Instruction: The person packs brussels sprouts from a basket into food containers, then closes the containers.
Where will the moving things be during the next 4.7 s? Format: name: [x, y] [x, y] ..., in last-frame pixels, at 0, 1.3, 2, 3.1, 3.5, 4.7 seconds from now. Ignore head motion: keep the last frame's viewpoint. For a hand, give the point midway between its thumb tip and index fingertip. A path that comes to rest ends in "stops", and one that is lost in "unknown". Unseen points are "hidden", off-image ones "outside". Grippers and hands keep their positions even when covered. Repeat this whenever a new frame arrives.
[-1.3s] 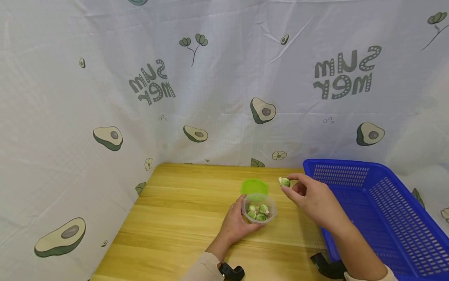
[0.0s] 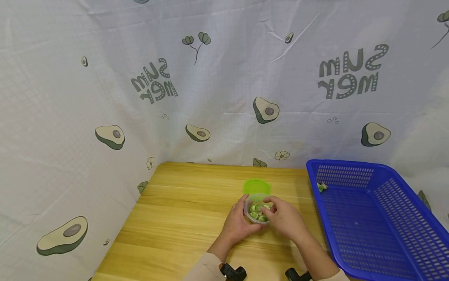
large green brussels sprout: [321, 187] [321, 187] [321, 187] [322, 186] [321, 182] [318, 167]
right hand: [271, 207] [345, 164] [331, 185] [331, 189] [334, 186] [330, 170]

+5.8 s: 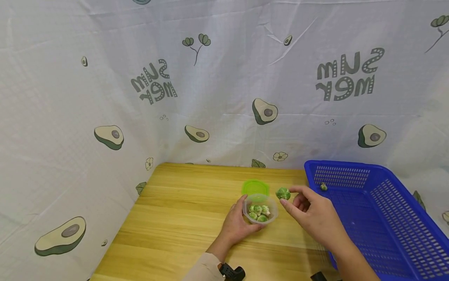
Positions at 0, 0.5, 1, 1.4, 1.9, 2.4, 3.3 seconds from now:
large green brussels sprout: [283, 194] [268, 205] [266, 210] [266, 213] stops
right hand: [292, 196] [278, 208] [276, 213] [276, 213] [278, 211] [288, 199] [351, 169]

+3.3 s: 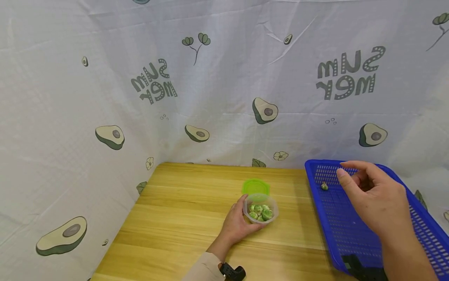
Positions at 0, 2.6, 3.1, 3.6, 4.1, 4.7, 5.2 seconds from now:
small brussels sprout: [324, 187] hidden [324, 185] [324, 183] [323, 180] [313, 179] [295, 185]

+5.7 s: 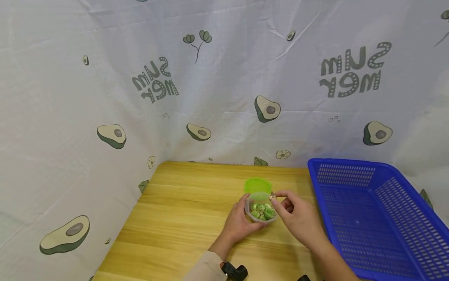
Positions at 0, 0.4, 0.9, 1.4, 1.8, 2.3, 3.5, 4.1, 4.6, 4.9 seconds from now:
small brussels sprout: [273, 197] [265, 206] [264, 210] [266, 209] hidden hidden hidden hidden hidden hidden
round green plastic lid: [258, 187] [258, 187] [258, 187] [258, 187] [258, 187] [258, 187] [266, 177] [267, 191] [263, 208] [263, 208]
left hand: [266, 209] [266, 209] [267, 209] [266, 209] [263, 206] [250, 188] [261, 182] [261, 196] [257, 209] [258, 207]
right hand: [282, 199] [274, 208] [270, 213] [276, 210] [295, 202] [287, 200] [289, 185] [292, 195] [287, 209] [285, 209]

